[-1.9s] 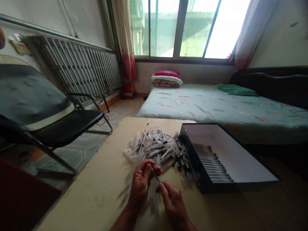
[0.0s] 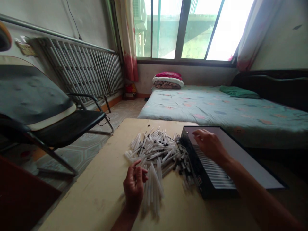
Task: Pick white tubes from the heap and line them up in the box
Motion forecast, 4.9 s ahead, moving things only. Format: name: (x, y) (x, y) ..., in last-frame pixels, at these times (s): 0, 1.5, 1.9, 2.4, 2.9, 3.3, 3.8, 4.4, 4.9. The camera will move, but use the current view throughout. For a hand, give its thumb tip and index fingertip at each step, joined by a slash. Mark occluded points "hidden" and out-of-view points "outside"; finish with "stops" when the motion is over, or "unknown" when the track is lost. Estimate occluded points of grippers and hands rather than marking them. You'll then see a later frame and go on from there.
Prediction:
white pen tube: hidden (159, 181) (147, 171) (144, 171) (145, 170) (135, 164) (137, 165) (153, 173) (142, 165)
left hand: (142, 168)/(141, 162) (154, 172)/(155, 177) (144, 166)/(145, 168) (143, 166)/(143, 168) (143, 166)/(143, 167) (134, 162)/(135, 164) (135, 162)/(135, 164) (154, 172)/(152, 170) (141, 166)/(141, 164)
right hand: (195, 137)/(192, 137) (162, 187)/(159, 185) (181, 153)/(176, 148) (175, 146)/(177, 146) (184, 154)/(181, 155) (170, 178)/(165, 175) (168, 184)/(165, 183) (170, 184)/(168, 174) (168, 155)/(165, 153)

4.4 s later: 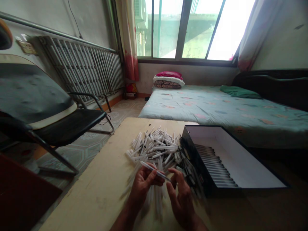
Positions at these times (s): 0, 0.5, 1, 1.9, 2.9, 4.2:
white pen tube: (155, 171) (143, 164) (146, 164) (150, 166) stops
left hand: (156, 170)/(154, 168) (143, 164)/(143, 163) (143, 164)/(143, 163) (150, 166)/(149, 165) (153, 168)/(151, 166) (154, 167)/(152, 166)
right hand: (172, 183)/(170, 172) (170, 154)/(166, 152) (166, 149)/(164, 148) (165, 175)/(164, 172) (169, 176)/(167, 185) (168, 176)/(165, 180)

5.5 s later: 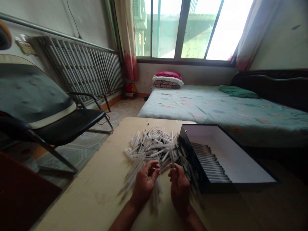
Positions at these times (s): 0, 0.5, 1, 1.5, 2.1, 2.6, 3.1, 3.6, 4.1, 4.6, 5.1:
white pen tube: (172, 160) (190, 158) (167, 166) (152, 173) (152, 172) (152, 174) (152, 168) (197, 131) hidden hidden hidden
left hand: (160, 171)/(161, 165) (176, 167)/(177, 169) (150, 162)/(150, 160) (140, 159)/(142, 161) (144, 161)/(147, 162) (145, 161)/(147, 163) (141, 162)/(144, 157) (138, 164)/(137, 157) (139, 164)/(138, 157) (141, 165)/(142, 160) (152, 172)/(155, 168)
right hand: (174, 171)/(171, 166) (187, 167)/(184, 164) (173, 174)/(168, 171) (159, 181)/(158, 185) (157, 181)/(155, 185) (155, 181)/(151, 189) (158, 174)/(155, 183) (203, 134)/(203, 135) (193, 141)/(193, 138) (186, 139)/(184, 139) (161, 177)/(161, 181)

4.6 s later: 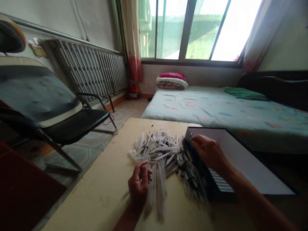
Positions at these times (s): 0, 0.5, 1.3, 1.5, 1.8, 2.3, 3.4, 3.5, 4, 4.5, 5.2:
white pen tube: hidden hidden (152, 170) (151, 169) (149, 166) (145, 163) (146, 164) (146, 164) (149, 165) (155, 169) (157, 171)
thin ink refill: hidden hidden hidden hidden (193, 174) (173, 176) hidden hidden hidden hidden hidden
small black pen cap: hidden hidden hidden hidden hidden hidden hidden hidden (175, 172) (172, 175) (173, 179)
left hand: (147, 169)/(148, 164) (158, 176)/(162, 172) (154, 167)/(153, 168) (151, 165)/(151, 167) (149, 164)/(148, 165) (145, 163)/(145, 163) (144, 166)/(145, 164) (144, 166)/(145, 164) (150, 165)/(149, 164) (156, 169)/(154, 167) (159, 171)/(156, 169)
right hand: (193, 142)/(191, 143) (166, 181)/(167, 185) (185, 172)/(184, 173) (190, 173)/(188, 173) (192, 171)/(191, 173) (187, 187)/(185, 184) (186, 177)/(182, 177) (185, 178)/(181, 178) (178, 176)/(177, 175) (172, 180)/(173, 179) (174, 176)/(173, 181)

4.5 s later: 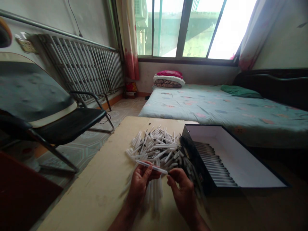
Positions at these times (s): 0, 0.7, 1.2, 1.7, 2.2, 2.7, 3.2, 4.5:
white pen tube: (152, 167) (154, 169) (153, 168) (153, 168) (153, 167) (154, 169) (154, 169) (196, 162)
left hand: (153, 167)/(151, 165) (156, 169)/(153, 167) (156, 168)/(152, 167) (156, 168)/(152, 166) (156, 168)/(152, 166) (155, 168)/(152, 167) (155, 169)/(152, 167) (182, 173)/(187, 176)
right hand: (169, 177)/(170, 176) (171, 174)/(170, 178) (171, 176)/(169, 186) (170, 177)/(168, 183) (169, 178)/(167, 180) (170, 177)/(169, 187) (169, 178)/(169, 190) (194, 172)/(189, 167)

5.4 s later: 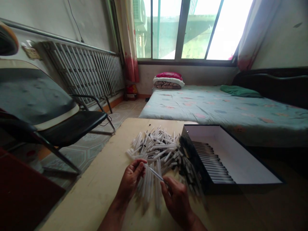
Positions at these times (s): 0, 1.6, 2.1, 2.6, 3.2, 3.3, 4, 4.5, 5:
white pen tube: (156, 174) (158, 170) (200, 133) (199, 136) (198, 140) stops
thin ink refill: hidden hidden hidden hidden hidden hidden hidden (184, 174) (189, 179)
left hand: (145, 164)/(146, 163) (145, 165)/(146, 158) (140, 166)/(140, 160) (140, 165)/(140, 161) (144, 167)/(145, 163) (145, 168)/(146, 164) (153, 172)/(154, 169) (160, 178)/(159, 175) (155, 168)/(154, 169)
right hand: (163, 184)/(160, 185) (163, 178)/(158, 184) (209, 135)/(208, 136) (194, 140)/(195, 137) (187, 144)/(185, 145) (179, 161)/(177, 163) (178, 162)/(174, 165) (179, 174)/(180, 174) (185, 179)/(183, 178)

